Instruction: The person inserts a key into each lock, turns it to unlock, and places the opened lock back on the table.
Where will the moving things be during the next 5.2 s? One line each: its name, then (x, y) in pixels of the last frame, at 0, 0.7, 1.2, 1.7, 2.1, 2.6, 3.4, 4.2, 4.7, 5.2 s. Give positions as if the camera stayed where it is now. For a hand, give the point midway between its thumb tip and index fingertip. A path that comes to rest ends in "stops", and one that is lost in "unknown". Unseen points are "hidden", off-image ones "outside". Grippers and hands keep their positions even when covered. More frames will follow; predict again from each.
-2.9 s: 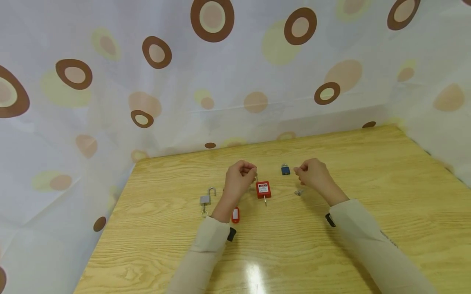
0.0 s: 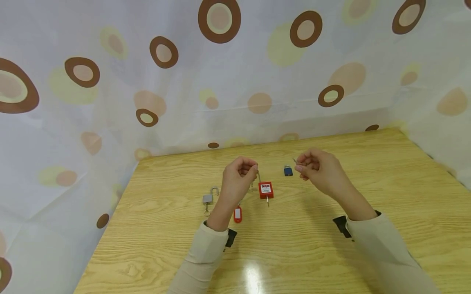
small blue padlock: (288, 171) (288, 171) (288, 171) (288, 171) (288, 171) hidden hidden (280, 164) stops
small silver key: (296, 162) (296, 161) (304, 160) (306, 160) (304, 161) (302, 164) (297, 165) (294, 166) stops
left hand: (262, 166) (268, 169) (289, 163) (290, 164) (293, 166) (295, 168) (290, 167) (287, 161) (286, 160) (283, 160)

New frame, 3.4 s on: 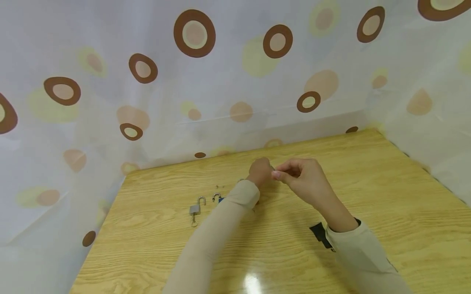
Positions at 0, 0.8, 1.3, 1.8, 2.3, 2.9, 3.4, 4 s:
small blue padlock: hidden (263, 169) (263, 169) (259, 168) (256, 163) (256, 164) stops
small silver key: (273, 169) (271, 170) (270, 171) (270, 170) (270, 168) (262, 173) stops
left hand: (274, 172) (270, 166) (268, 165) (264, 165) stops
right hand: (277, 174) (275, 175) (274, 175) (273, 174) (272, 172) (266, 177) stops

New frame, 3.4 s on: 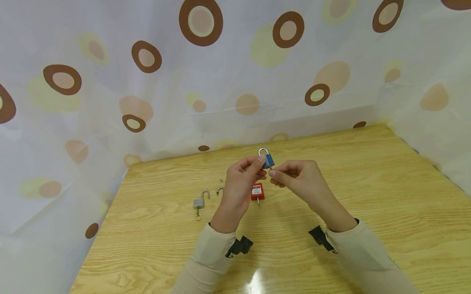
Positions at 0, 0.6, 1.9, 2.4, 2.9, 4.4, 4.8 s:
right hand: (275, 173) (272, 172) (272, 173) (274, 171) (273, 168) (277, 162) (272, 167)

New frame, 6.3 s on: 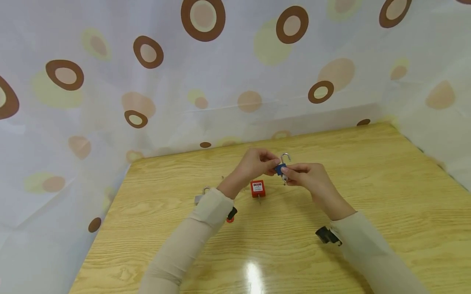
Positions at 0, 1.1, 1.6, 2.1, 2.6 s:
small blue padlock: (280, 169) (282, 182) (280, 184) (281, 184) hidden
left hand: (283, 161) (285, 188) stops
right hand: (286, 168) (286, 182) stops

